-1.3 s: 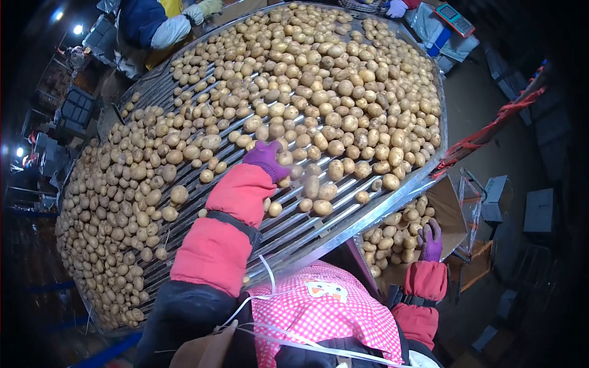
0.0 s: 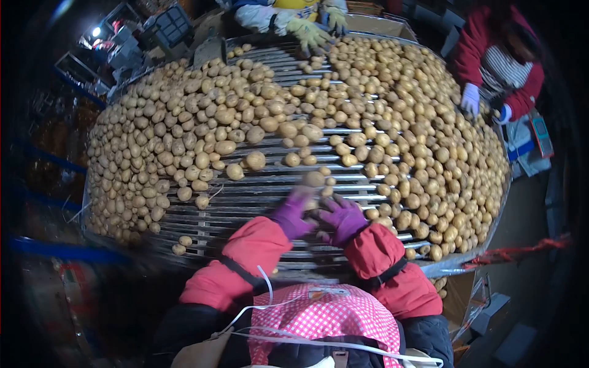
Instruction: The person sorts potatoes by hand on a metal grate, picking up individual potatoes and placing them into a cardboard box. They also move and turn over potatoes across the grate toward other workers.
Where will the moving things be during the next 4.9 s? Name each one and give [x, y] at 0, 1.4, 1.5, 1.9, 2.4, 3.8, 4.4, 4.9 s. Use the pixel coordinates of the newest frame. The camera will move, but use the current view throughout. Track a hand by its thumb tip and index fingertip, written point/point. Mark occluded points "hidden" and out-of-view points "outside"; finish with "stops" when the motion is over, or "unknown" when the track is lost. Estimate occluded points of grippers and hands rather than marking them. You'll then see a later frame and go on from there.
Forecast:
round tan potato: hidden [282, 136] [320, 150] hidden hidden hidden hidden hidden
handful of yellow potatoes: hidden [338, 143] [350, 165] [443, 297] hidden hidden hidden hidden
handful of yellow potatoes: hidden hidden hidden hidden hidden [443, 308] outside hidden
left hand: [313, 221]/[315, 191] [270, 132]/[287, 137] [306, 148]/[322, 156] [378, 269]/[393, 253] [225, 186]/[219, 170] [438, 301]/[437, 288] [437, 207]/[432, 193] [279, 180]/[272, 161]
right hand: [321, 233]/[312, 212] [349, 133]/[334, 127] [365, 158]/[345, 144] [453, 309]/[451, 287] [343, 180]/[344, 160] [452, 304]/[451, 292] outside/[405, 367] [394, 257]/[395, 242]

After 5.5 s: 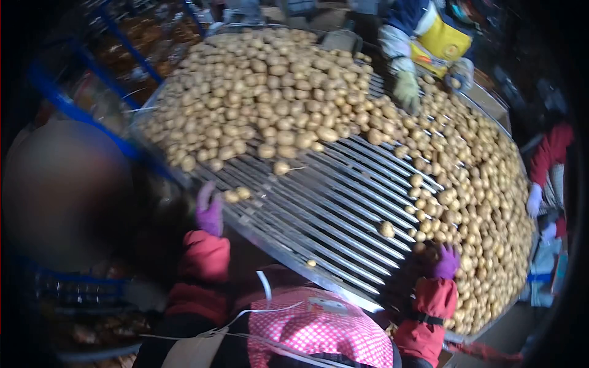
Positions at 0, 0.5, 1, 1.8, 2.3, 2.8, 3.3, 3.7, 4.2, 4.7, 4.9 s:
handful of small potatoes: hidden hidden hidden hidden hidden [429, 251] [433, 244] [436, 238] [390, 273] outside outside
left hand: [218, 198]/[212, 185] [214, 144]/[206, 135] [285, 175]/[284, 153] [408, 210]/[421, 196] [399, 196]/[402, 187] [403, 210]/[411, 201] [414, 215]/[419, 209] [401, 206]/[402, 205] [414, 262]/[429, 248] [429, 306]/[441, 288] [435, 304]/[444, 285]
right hand: [430, 256]/[435, 244] [398, 264]/[405, 258] [462, 205]/[467, 199] [462, 270]/[458, 268] [429, 250]/[431, 241] [428, 255]/[430, 248] [440, 250]/[442, 245] [436, 237]/[439, 229] [407, 252]/[403, 240] outside outside

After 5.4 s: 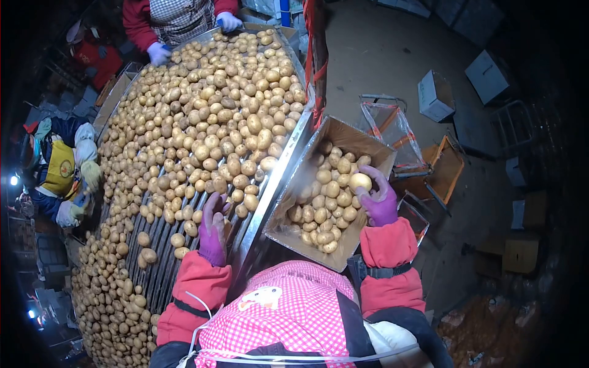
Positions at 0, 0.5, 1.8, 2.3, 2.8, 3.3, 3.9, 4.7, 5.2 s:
handful of small potatoes: [361, 183] [396, 200] hidden hidden hidden hidden hidden hidden hidden
pair of yellow potatoes: hidden hidden hidden [157, 152] [158, 183] [179, 195] [216, 212] [281, 261] [396, 274]
left hand: [217, 214]/[216, 194] [192, 221]/[188, 206] [149, 263]/[136, 258] [149, 264]/[136, 259] [149, 264]/[136, 259] [146, 268]/[131, 263] [152, 262]/[131, 258] [261, 274]/[250, 237] [246, 271]/[243, 247]
right hand: [357, 190]/[364, 169] [393, 200]/[402, 192] [199, 128]/[194, 120] [155, 153]/[157, 145] [168, 206]/[162, 201] [165, 189]/[157, 179] [223, 197]/[213, 189] [285, 260]/[280, 238] [407, 271]/[398, 264]

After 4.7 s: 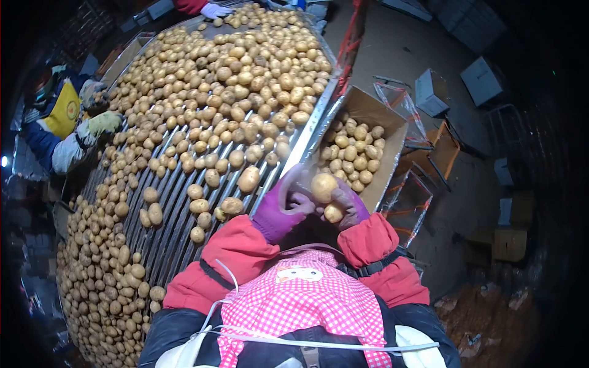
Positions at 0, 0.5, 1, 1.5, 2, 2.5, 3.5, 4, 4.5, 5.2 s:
pair of yellow potatoes: [328, 197] [415, 229] [395, 193] hidden hidden hidden hidden hidden hidden hidden
large oblong potato: [248, 179] [248, 179] [248, 179] [248, 179] [235, 156] [327, 159] hidden hidden hidden hidden
left hand: [310, 208]/[299, 169] [277, 220]/[277, 192] [280, 220]/[278, 193] [186, 255]/[160, 239] [209, 206]/[195, 184] [224, 202]/[209, 179] [169, 311]/[148, 312] outside outside outside
right hand: [336, 191]/[324, 176] [425, 224]/[416, 220] [403, 193]/[400, 183] [231, 214]/[206, 212] [236, 157]/[232, 144] [336, 145]/[321, 143] [195, 257]/[173, 251] [205, 255]/[191, 258] [194, 292]/[183, 283] outside

